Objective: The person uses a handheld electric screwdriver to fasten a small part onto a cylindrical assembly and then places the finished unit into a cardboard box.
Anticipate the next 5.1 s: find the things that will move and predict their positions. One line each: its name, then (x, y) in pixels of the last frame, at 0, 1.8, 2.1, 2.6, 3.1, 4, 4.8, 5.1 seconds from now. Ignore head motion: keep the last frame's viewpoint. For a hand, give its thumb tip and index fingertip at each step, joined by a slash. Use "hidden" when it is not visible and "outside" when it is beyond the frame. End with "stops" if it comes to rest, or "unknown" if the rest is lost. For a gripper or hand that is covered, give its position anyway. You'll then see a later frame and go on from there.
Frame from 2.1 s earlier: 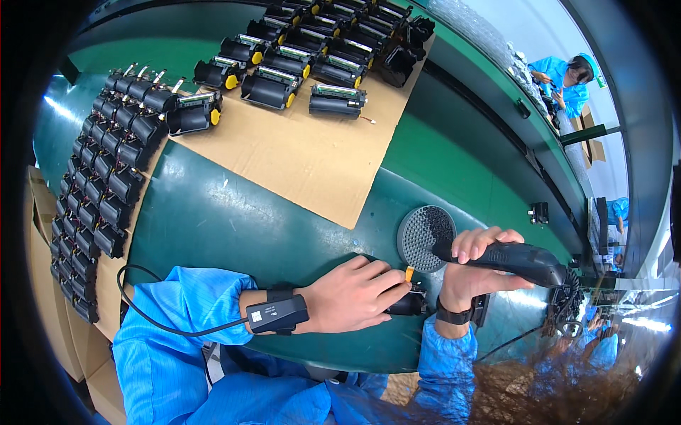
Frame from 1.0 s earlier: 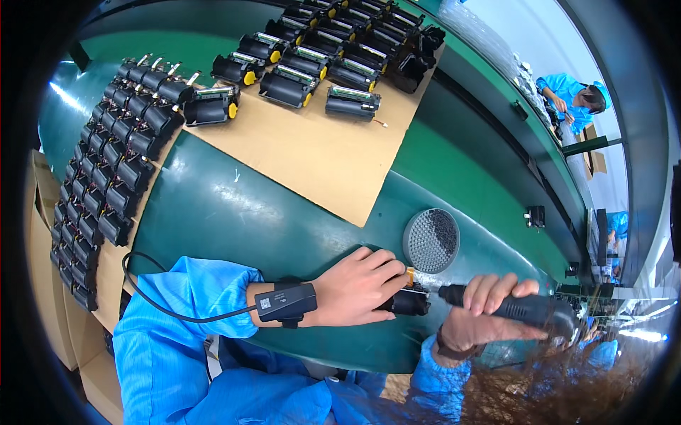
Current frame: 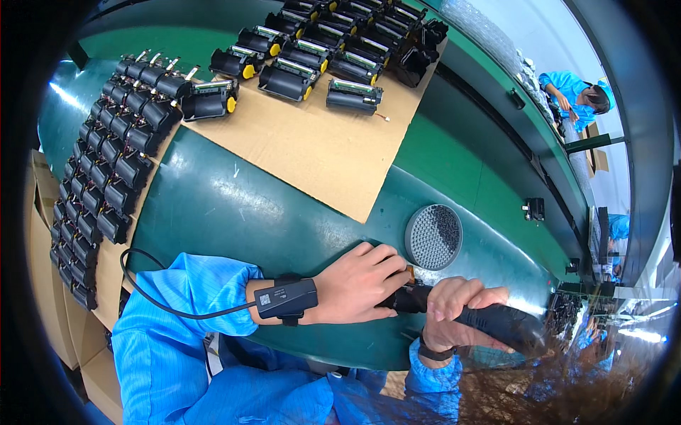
black electric screwdriver: (484, 318) hidden hidden (502, 275) (494, 278) stops
black cylindrical assembly: (402, 300) (200, 300) (104, 283) (109, 241) (105, 265) stops
black cylindrical assembly: (535, 209) (535, 209) (535, 209) (535, 209) (535, 209) (416, 235) (402, 236) (400, 232)
small part with orange ribbon cable: hidden hidden hidden (516, 198) (516, 198) (497, 181) (479, 185) (482, 194)
left hand: (390, 312)/(406, 275) (217, 297)/(189, 247) (120, 283)/(89, 260) (120, 253)/(93, 226) (351, 308)/(377, 300) (406, 219)/(413, 230) (403, 245)/(416, 232) (400, 247)/(415, 225)
right hand: (514, 351)/(478, 300) (540, 272)/(518, 261) (536, 285)/(520, 271) (514, 250)/(499, 269) (527, 215)/(538, 213) (492, 181)/(507, 170) (486, 193)/(485, 188) (492, 201)/(484, 188)

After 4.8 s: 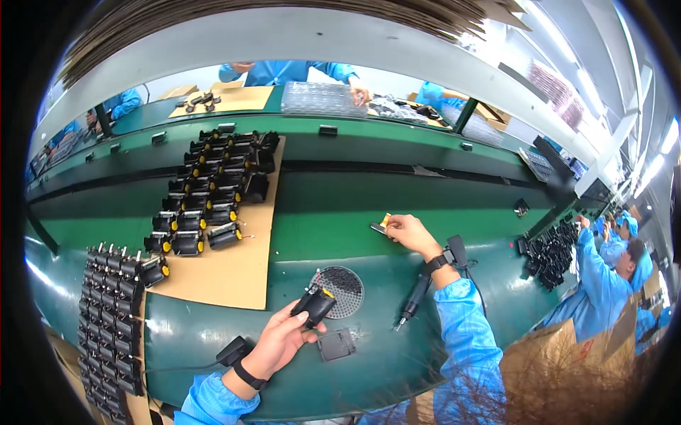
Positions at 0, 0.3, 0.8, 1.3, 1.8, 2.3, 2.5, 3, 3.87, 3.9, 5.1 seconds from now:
black electric screwdriver: (418, 292) (418, 292) (418, 292) (418, 292) (418, 292) (418, 292) (418, 292) (418, 292) (429, 285) (432, 286) (387, 261)
black cylindrical assembly: (314, 305) (320, 303) (323, 298) (334, 305) (336, 314) (312, 325) (317, 325) (336, 329) (350, 348) (350, 349) (370, 353)
small part with orange ribbon cable: (380, 226) (366, 236) (339, 306) (335, 307) (324, 310) (310, 313) (316, 313) (329, 317) (340, 331) (340, 331) (346, 332)
left hand: (305, 311)/(318, 297) (306, 313)/(316, 293) (298, 307)/(305, 281) (318, 321)/(306, 281) (331, 335)/(313, 291) (291, 317)/(310, 312) (301, 318)/(318, 313) (329, 336)/(318, 304) (336, 362)/(338, 333) stops
right hand: (385, 228)/(385, 225) (370, 236)/(362, 231) (338, 310)/(331, 285) (337, 306)/(344, 288) (333, 312)/(344, 295) (311, 325)/(310, 296) (318, 323)/(314, 296) (342, 308)/(344, 276) (424, 293)/(448, 265) (427, 293)/(451, 266) (416, 271)/(369, 241)

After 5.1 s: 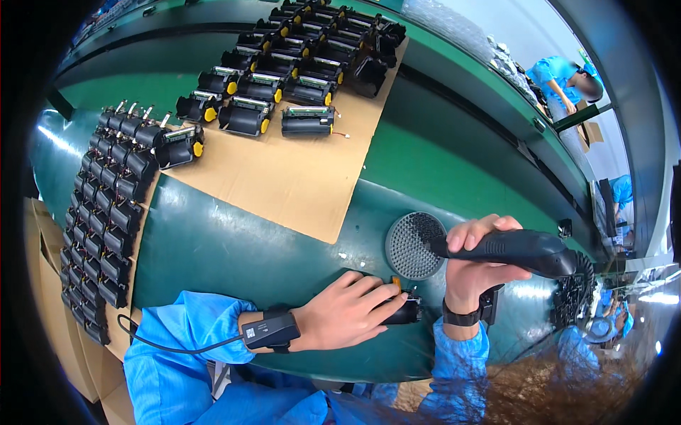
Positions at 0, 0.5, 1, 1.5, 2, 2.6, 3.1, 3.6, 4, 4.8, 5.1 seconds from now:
black electric screwdriver: (505, 249) (490, 241) (504, 262) (490, 326) (484, 324) (479, 320) (501, 256) (493, 251) (494, 251) (474, 328) (469, 325)
right hand: (532, 278)/(492, 214) (524, 266)/(477, 214) (527, 298)/(489, 232) (517, 361)/(488, 310) (508, 360)/(477, 308) (510, 355)/(475, 306) (540, 284)/(500, 230) (529, 278)/(488, 227) (526, 280)/(484, 226) (511, 361)/(468, 310) (505, 361)/(464, 306)

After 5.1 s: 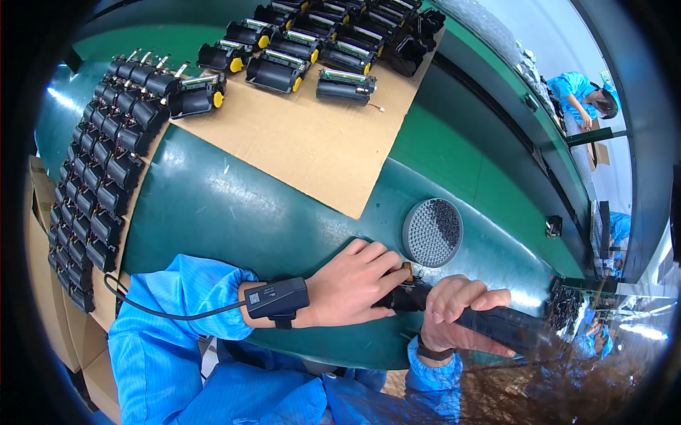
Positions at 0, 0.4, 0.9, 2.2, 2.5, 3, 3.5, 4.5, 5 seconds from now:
black electric screwdriver: (484, 321) (481, 332) (459, 293) hidden hidden hidden (519, 287) (513, 280) (512, 282)
black cylindrical assembly: (400, 299) (399, 299) (365, 285) (185, 296) (108, 300) (101, 278) (94, 285) (82, 298) (82, 298)
black cylindrical assembly: (196, 98) (196, 98) (196, 98) (196, 98) (196, 98) (196, 98) (199, 98) (401, 302) (402, 296)
left hand: (389, 311)/(406, 271) (386, 315)/(407, 274) (370, 297)/(381, 268) (203, 321)/(154, 270) (118, 317)/(84, 293) (113, 277)/(82, 254) (192, 124)/(185, 107) (376, 316)/(402, 283) (382, 308)/(404, 283)
right hand: (511, 361)/(481, 301) (490, 372)/(461, 311) (469, 330)/(423, 261) (540, 274)/(523, 246) (539, 264)/(520, 236) (541, 279)/(525, 252) (543, 300)/(525, 267) (540, 288)/(519, 260) (540, 290)/(518, 264)

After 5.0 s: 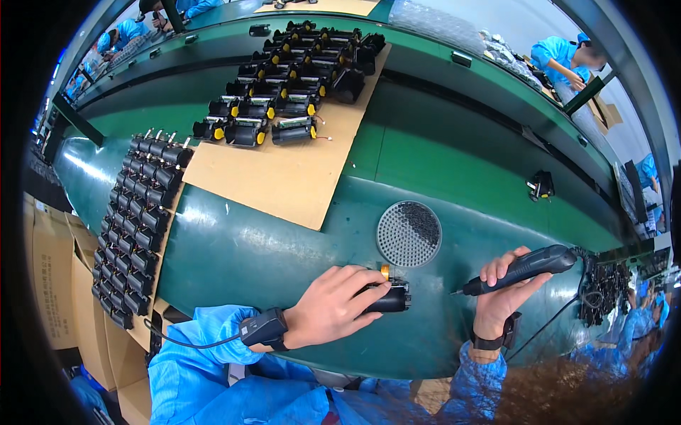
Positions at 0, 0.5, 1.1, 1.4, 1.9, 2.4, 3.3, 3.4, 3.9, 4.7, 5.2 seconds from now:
black electric screwdriver: (516, 270) (516, 267) (480, 222) (478, 223) (513, 263) (472, 297) (471, 286) (485, 285) (485, 226) (497, 248) (444, 301)
right hand: (552, 271)/(518, 249) (562, 293)/(520, 232) (521, 253)/(465, 201) (518, 250)/(463, 202) (569, 296)/(521, 235) (513, 337)/(461, 277) (523, 326)/(471, 267) (534, 321)/(481, 262) (528, 248)/(479, 200) (548, 278)/(502, 220) (487, 351)/(440, 284)

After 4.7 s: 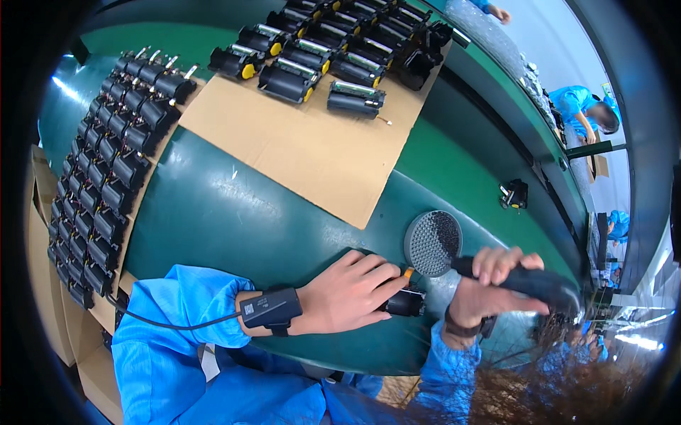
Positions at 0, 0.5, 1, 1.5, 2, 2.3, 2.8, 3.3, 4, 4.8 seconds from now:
black electric screwdriver: (516, 279) (478, 323) (479, 328) (493, 317) hidden hidden hidden hidden hidden (485, 289)
black cylindrical assembly: (401, 302) (400, 302) (397, 301) (402, 303) (322, 304) (314, 335) hidden (82, 343) (76, 335) (76, 335)
left hand: (385, 314)/(404, 280) (385, 313)/(401, 276) (386, 314)/(400, 276) (384, 311)/(401, 275) (318, 293)/(337, 267) (308, 313)/(338, 294) (117, 337)/(85, 317) (115, 307)/(86, 290) (91, 296)/(73, 285) (143, 317)/(129, 309)
right hand: (547, 314)/(528, 259) (505, 366)/(481, 309) (496, 365)/(467, 309) (529, 347)/(498, 300) (528, 315)/(516, 282) (530, 304)/(513, 292) (529, 290)/(509, 279) (529, 286)/(508, 275) (524, 261)/(503, 261) (506, 223)/(507, 224)

